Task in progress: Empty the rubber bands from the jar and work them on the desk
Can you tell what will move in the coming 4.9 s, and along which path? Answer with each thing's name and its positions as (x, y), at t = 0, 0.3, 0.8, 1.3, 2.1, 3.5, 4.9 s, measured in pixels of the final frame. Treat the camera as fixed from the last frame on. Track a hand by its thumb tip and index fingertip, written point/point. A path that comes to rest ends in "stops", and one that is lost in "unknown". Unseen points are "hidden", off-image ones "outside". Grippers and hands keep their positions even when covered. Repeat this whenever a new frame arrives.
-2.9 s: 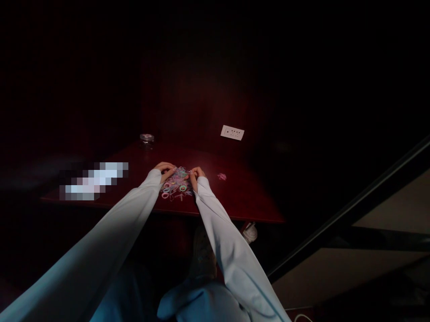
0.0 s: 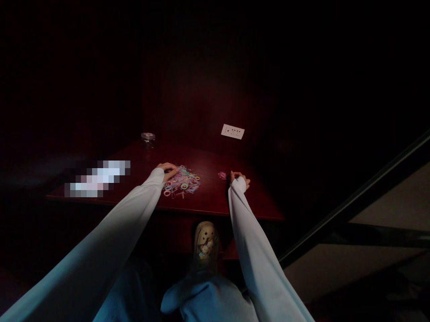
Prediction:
right hand: (232, 172)/(231, 176) (234, 172)/(230, 175) (234, 172)/(228, 176) (234, 173)/(229, 176) (183, 174)/(183, 174) (186, 179)/(181, 179) (202, 174)/(195, 172)

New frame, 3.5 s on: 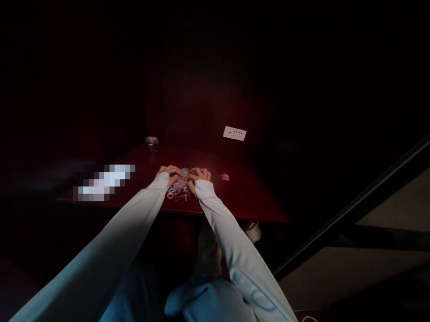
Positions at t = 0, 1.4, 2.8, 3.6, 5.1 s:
left hand: (177, 176)/(182, 177) (176, 171)/(176, 169) (181, 182)/(186, 176) (177, 180)/(180, 177) (179, 180)/(181, 178)
right hand: (189, 181)/(184, 181) (205, 176)/(197, 175) (198, 177)/(189, 179) (192, 179)/(188, 179) (188, 178)/(188, 179)

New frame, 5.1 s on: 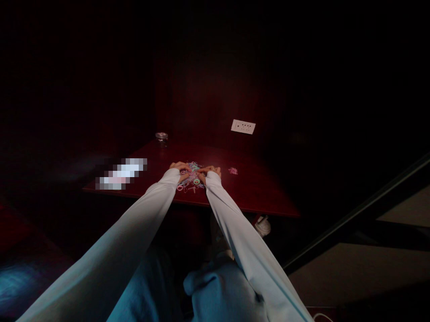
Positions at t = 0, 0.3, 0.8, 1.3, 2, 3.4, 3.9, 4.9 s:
right hand: (197, 172)/(197, 173) (196, 172)/(197, 172) (199, 168)/(199, 170) (197, 167)/(197, 169) (208, 158)/(202, 166) (193, 174)/(199, 176) (196, 169)/(194, 172) (197, 170)/(197, 172)

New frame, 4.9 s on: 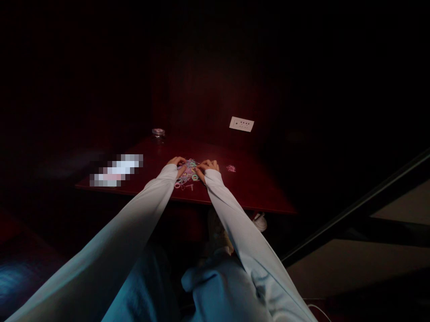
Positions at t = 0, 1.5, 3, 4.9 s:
right hand: (194, 167)/(195, 169) (193, 170)/(193, 170) (193, 170)/(194, 171) (238, 162)/(237, 164)

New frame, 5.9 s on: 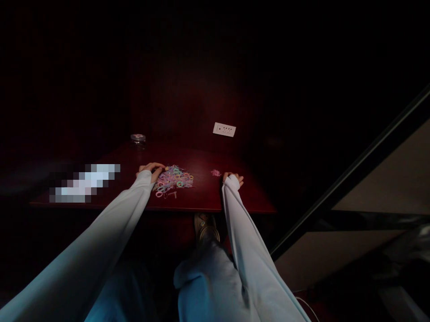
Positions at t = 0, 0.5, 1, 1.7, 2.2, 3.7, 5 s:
left hand: (160, 167)/(163, 168) (173, 174)/(172, 170) (148, 154)/(161, 161) (149, 153)/(164, 168) (169, 167)/(167, 179) (167, 174)/(167, 171) (166, 174)/(167, 171)
right hand: (228, 174)/(224, 175) (214, 171)/(211, 172) (190, 176)/(182, 182) (178, 178)/(170, 180) (185, 176)/(179, 182) (181, 180)/(173, 179) (173, 170)/(173, 174)

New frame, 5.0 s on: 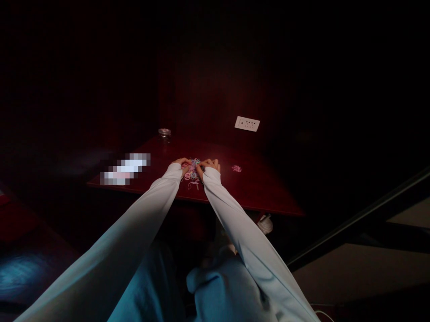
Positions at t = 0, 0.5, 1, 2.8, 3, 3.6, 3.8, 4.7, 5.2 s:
left hand: (189, 167)/(190, 165) (189, 167)/(191, 165) (189, 167)/(190, 165) (187, 164)/(190, 164) (188, 164)/(189, 163) (202, 183)/(202, 165) (199, 177)/(200, 165) (192, 162)/(192, 160) (189, 153)/(193, 160)
right hand: (196, 164)/(195, 168) (194, 164)/(194, 169) (199, 161)/(199, 164) (251, 166)/(247, 168) (248, 164)/(241, 169) (211, 167)/(211, 173) (210, 168)/(208, 173) stops

